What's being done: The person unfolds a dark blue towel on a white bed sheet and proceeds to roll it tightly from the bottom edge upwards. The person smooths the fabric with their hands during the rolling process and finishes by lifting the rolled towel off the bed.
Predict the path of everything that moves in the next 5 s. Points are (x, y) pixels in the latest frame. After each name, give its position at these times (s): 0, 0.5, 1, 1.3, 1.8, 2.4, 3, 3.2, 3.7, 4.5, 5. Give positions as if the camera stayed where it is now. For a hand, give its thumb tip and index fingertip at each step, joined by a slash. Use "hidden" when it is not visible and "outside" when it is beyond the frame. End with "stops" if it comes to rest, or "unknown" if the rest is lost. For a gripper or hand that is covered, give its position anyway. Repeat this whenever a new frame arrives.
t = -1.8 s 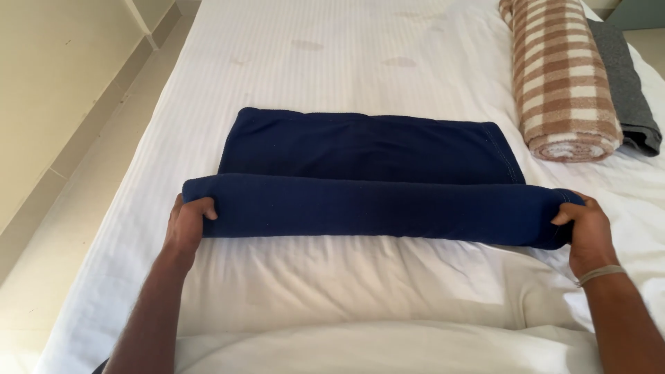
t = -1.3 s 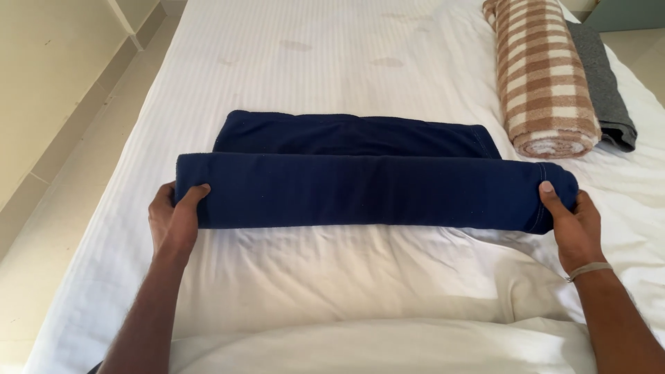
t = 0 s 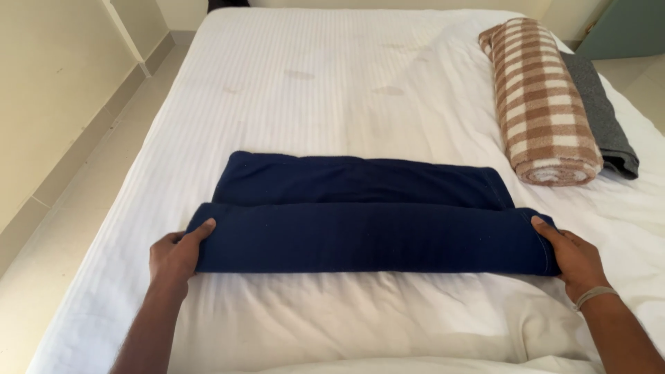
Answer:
dark blue towel: (370, 223) (378, 236) (372, 233) (375, 232) (372, 246) (373, 241) (359, 239) (372, 233) stops
left hand: (213, 226)/(187, 241) (237, 227)/(215, 207) (355, 229)/(346, 203) (335, 240)/(321, 209) (223, 249)/(210, 224) (332, 294)/(327, 241) (241, 290)/(221, 218) (207, 276)/(180, 239) (185, 245)/(178, 249) (204, 221)/(193, 235) (207, 225)/(205, 250)
right hand: (538, 223)/(541, 235) (532, 239)/(542, 217) (367, 236)/(375, 209) (420, 237)/(434, 210) (519, 250)/(535, 230) (424, 294)/(415, 242) (498, 284)/(516, 227) (542, 265)/(562, 248) (566, 248)/(570, 258) (553, 232)/(568, 246) (557, 239)/(562, 250)

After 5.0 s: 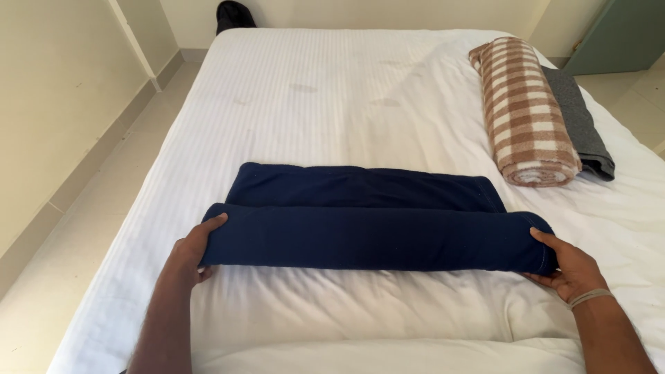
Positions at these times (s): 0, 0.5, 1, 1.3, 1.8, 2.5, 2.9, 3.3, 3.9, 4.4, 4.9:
dark blue towel: (374, 226) (377, 241) (377, 240) (375, 259) (374, 239) (370, 216) (368, 208) (371, 205) (370, 205) (378, 221) (375, 267)
left hand: (222, 216)/(218, 240) (276, 257)/(254, 218) (246, 277)/(276, 226) (240, 284)/(265, 244) (243, 254)/(262, 229) (265, 212)/(256, 192) (277, 216)/(261, 196) (283, 215)/(260, 194) (234, 207)/(208, 198) (282, 234)/(287, 171) (261, 294)/(288, 214)
right hand: (534, 230)/(540, 241) (528, 252)/(528, 233) (479, 285)/(461, 234) (489, 297)/(466, 249) (490, 255)/(482, 225) (479, 216)/(489, 191) (466, 211)/(476, 188) (371, 207)/(376, 180) (449, 188)/(434, 175) (471, 244)/(453, 224) (511, 306)/(493, 264)

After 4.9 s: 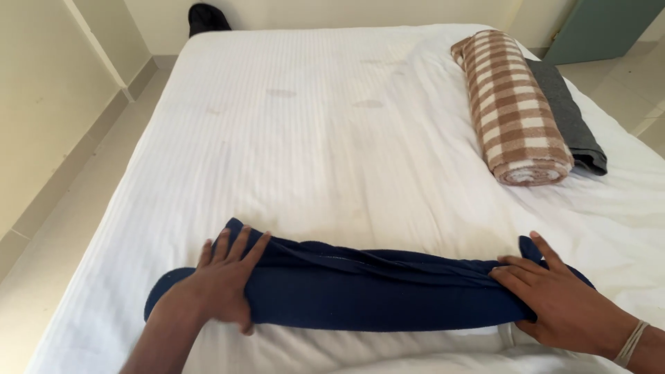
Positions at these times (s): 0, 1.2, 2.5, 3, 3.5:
dark blue towel: (369, 291) (338, 231) (364, 235) (357, 213) (171, 99)
left hand: (242, 335)/(270, 237) (201, 269)/(216, 226) (191, 249)/(188, 253) (213, 219)/(222, 230) (140, 187)/(118, 197)
right hand: (519, 325)/(496, 277) (492, 251)/(481, 227) (527, 205)/(516, 209) (413, 185)/(428, 188) (152, 139)/(193, 134)

